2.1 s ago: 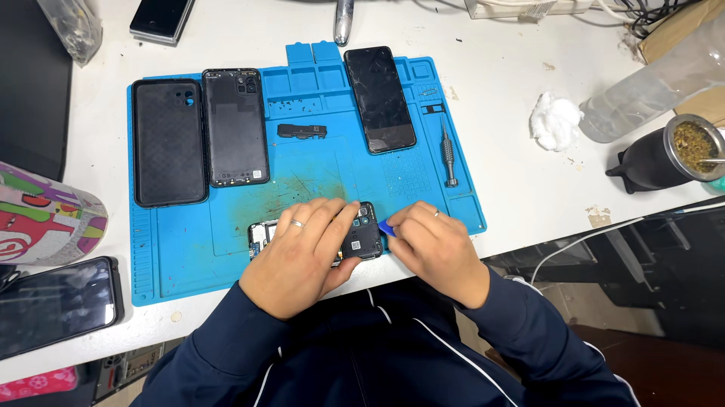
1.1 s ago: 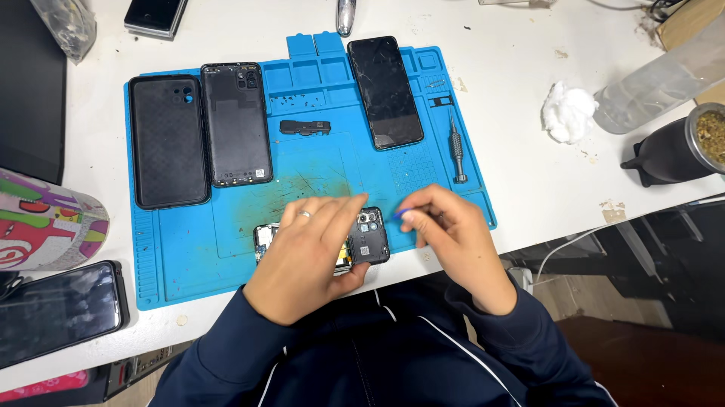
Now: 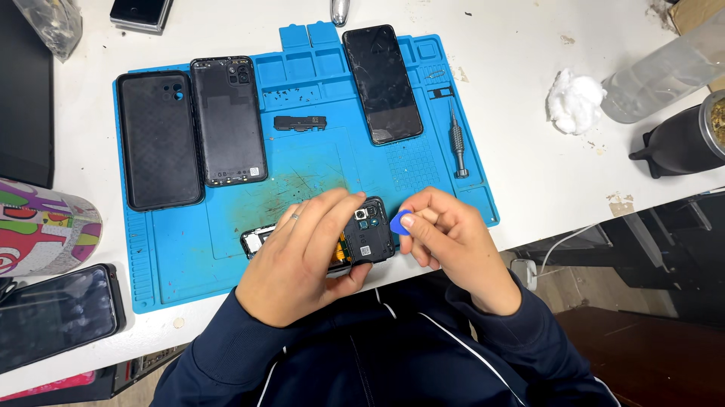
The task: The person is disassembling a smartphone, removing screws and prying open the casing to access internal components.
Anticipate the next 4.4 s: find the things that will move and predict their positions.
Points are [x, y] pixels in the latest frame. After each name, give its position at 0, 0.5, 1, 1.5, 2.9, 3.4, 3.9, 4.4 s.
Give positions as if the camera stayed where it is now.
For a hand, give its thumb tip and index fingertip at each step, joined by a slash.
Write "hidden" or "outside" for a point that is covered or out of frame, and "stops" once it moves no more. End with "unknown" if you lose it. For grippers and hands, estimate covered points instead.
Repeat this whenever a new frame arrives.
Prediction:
blue plastic pry pick: [401, 223] [402, 226] [395, 256] [389, 245] [390, 241] [418, 213] [396, 213] [395, 243]
black plastic motherboard cover: [370, 232] [371, 234] [364, 222] [365, 225] [364, 227] [370, 238] [362, 234] [356, 247]
left hand: [366, 256]/[360, 199] [368, 257]/[362, 203] [364, 249]/[351, 196] [366, 249]/[358, 203] [373, 253]/[353, 191] [376, 268]/[358, 205] [364, 260]/[342, 213] [365, 281]/[317, 233]
right hand: [404, 217]/[400, 223] [405, 219]/[401, 224] [398, 254]/[400, 253] [403, 248]/[393, 245] [397, 243]/[392, 241] [425, 210]/[419, 208] [401, 212]/[402, 206] [403, 240]/[398, 239]

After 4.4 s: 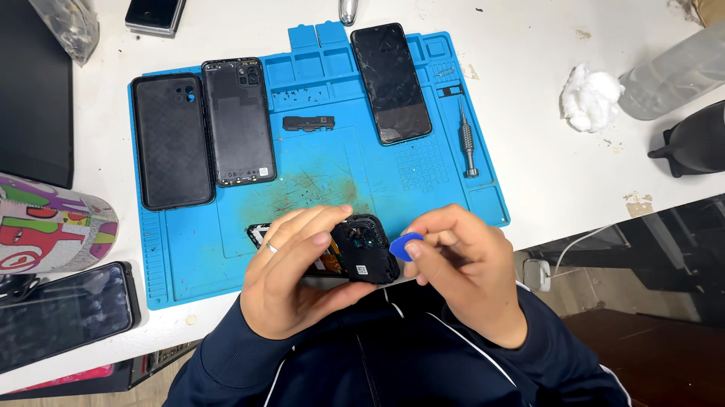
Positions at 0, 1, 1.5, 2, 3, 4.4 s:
blue plastic pry pick: [404, 245] [407, 243] [403, 243] [404, 237] [417, 228] [403, 213]
metal precision screwdriver: [467, 140] [467, 140] [467, 140] [467, 140] [467, 140] [527, 122]
black plastic motherboard cover: [366, 249] [369, 249] [367, 245] [367, 245] [363, 242] [367, 225]
left hand: [375, 282]/[327, 235] [374, 278]/[355, 234] [371, 273]/[354, 227] [369, 276]/[357, 226] [354, 280]/[349, 213] [358, 253]/[339, 184]
right hand: [412, 242]/[408, 241] [407, 243]/[410, 241] [401, 245]/[404, 243] [405, 240]/[406, 237] [412, 232]/[412, 233] [535, 126]/[548, 121]

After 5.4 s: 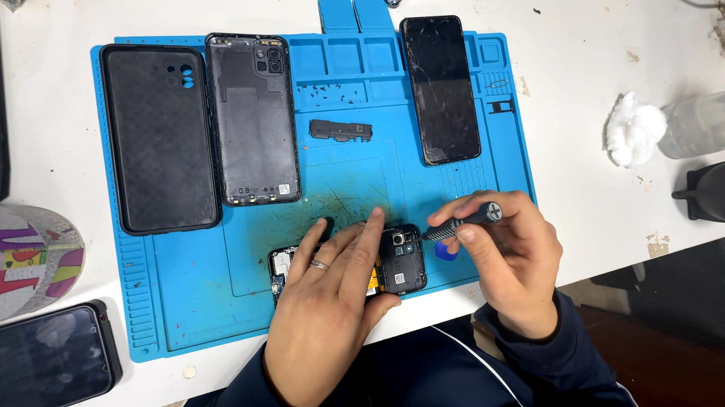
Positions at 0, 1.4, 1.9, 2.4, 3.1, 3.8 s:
right hand: [464, 224]/[463, 217] [455, 237]/[438, 239] [460, 233]/[432, 228] [450, 243]/[442, 242] [456, 234]/[456, 234] [451, 233]/[439, 216]

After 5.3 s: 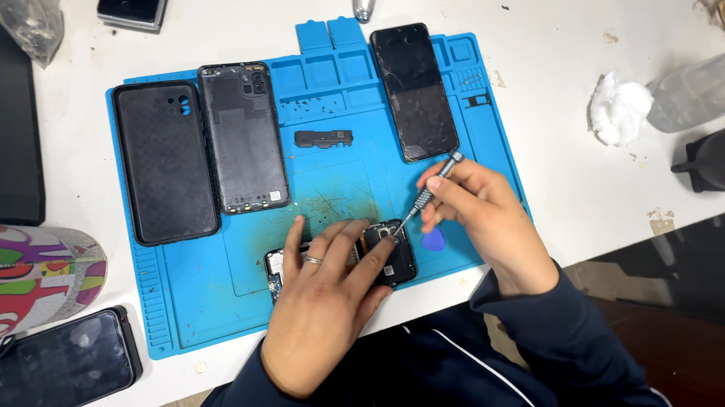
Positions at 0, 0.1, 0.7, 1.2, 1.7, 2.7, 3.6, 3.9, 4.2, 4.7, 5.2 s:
metal precision screwdriver: [427, 193] [427, 193] [432, 196] [424, 192] [422, 192] [515, 209] [523, 213] [521, 212] [521, 213] [472, 245] [454, 268]
left hand: [392, 283]/[390, 239] [390, 283]/[391, 240] [390, 287]/[383, 240] [390, 285]/[389, 246] [390, 288]/[381, 242] [401, 245]/[398, 255] [376, 244]/[385, 241] [375, 244]/[385, 241] [379, 251]/[392, 239] [374, 246]/[390, 237] [382, 237]/[389, 238]
right hand: [429, 178]/[423, 192] [430, 178]/[422, 189] [437, 183]/[423, 185] [428, 178]/[416, 187] [427, 176]/[413, 187] [528, 203]/[509, 202] [536, 208]/[517, 203] [535, 209]/[514, 202] [534, 210]/[514, 203] [467, 248]/[461, 231] [441, 270]/[438, 254]

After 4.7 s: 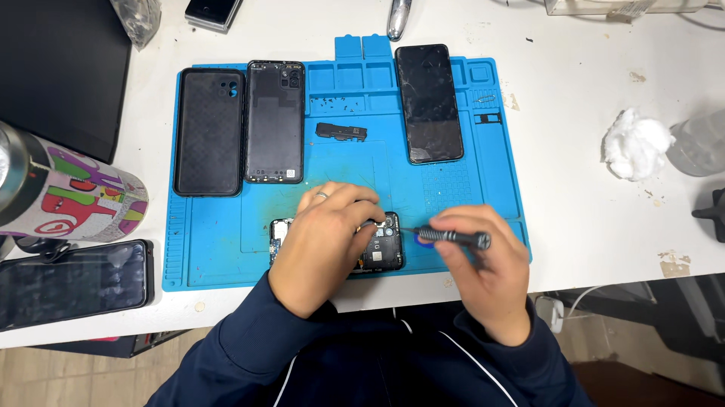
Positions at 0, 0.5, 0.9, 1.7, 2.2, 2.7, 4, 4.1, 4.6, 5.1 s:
metal precision screwdriver: [446, 236] [426, 254] [402, 290] [428, 275] [437, 269] [419, 233] [382, 272] [382, 272] [433, 279] [454, 277]
left hand: [365, 231]/[379, 224] [371, 222]/[377, 223] [371, 219]/[372, 229] [371, 222]/[375, 231] [367, 221]/[372, 220] [366, 228]/[376, 219] [370, 224]/[381, 219] [372, 222]/[383, 219] [385, 215]/[376, 222] [318, 147]/[316, 156]
right hand: [441, 238]/[438, 222] [415, 256]/[414, 240] [397, 280]/[388, 265] [422, 278]/[421, 262] [429, 273]/[431, 252] [415, 236]/[414, 222] [390, 277]/[378, 268] [391, 278]/[379, 269] [427, 284]/[427, 272] [447, 280]/[452, 266]

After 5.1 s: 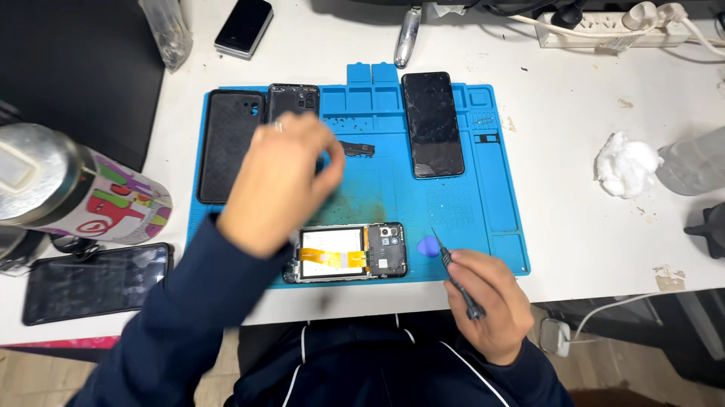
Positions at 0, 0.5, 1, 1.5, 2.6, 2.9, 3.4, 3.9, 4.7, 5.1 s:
blue plastic pry pick: [428, 246] [428, 246] [428, 246] [428, 246] [426, 248] [419, 253] [415, 250] [410, 252] [441, 243] [440, 244]
metal precision screwdriver: [455, 277] [456, 274] [485, 233] [486, 209] [503, 207] stops
black plastic motherboard cover: [387, 250] [387, 250] [387, 247] [387, 248] [387, 249] [386, 251] [386, 252] [387, 251] [365, 178] [372, 180]
left hand: [332, 157]/[329, 165] [336, 110]/[336, 123] [342, 274]/[337, 218] [377, 273]/[374, 222] [377, 280]/[375, 219] [377, 279]/[379, 222] [377, 278]/[382, 228] [381, 278]/[378, 222] [379, 189]/[337, 172] [391, 199]/[345, 177]
right hand: [449, 281]/[454, 267] [451, 279]/[455, 264] [478, 235]/[481, 226] [483, 212]/[491, 205] [423, 258]/[429, 242] [419, 253]/[427, 252] [417, 246]/[422, 245] [408, 247]/[406, 240] [449, 247]/[449, 235] [453, 246]/[451, 235]

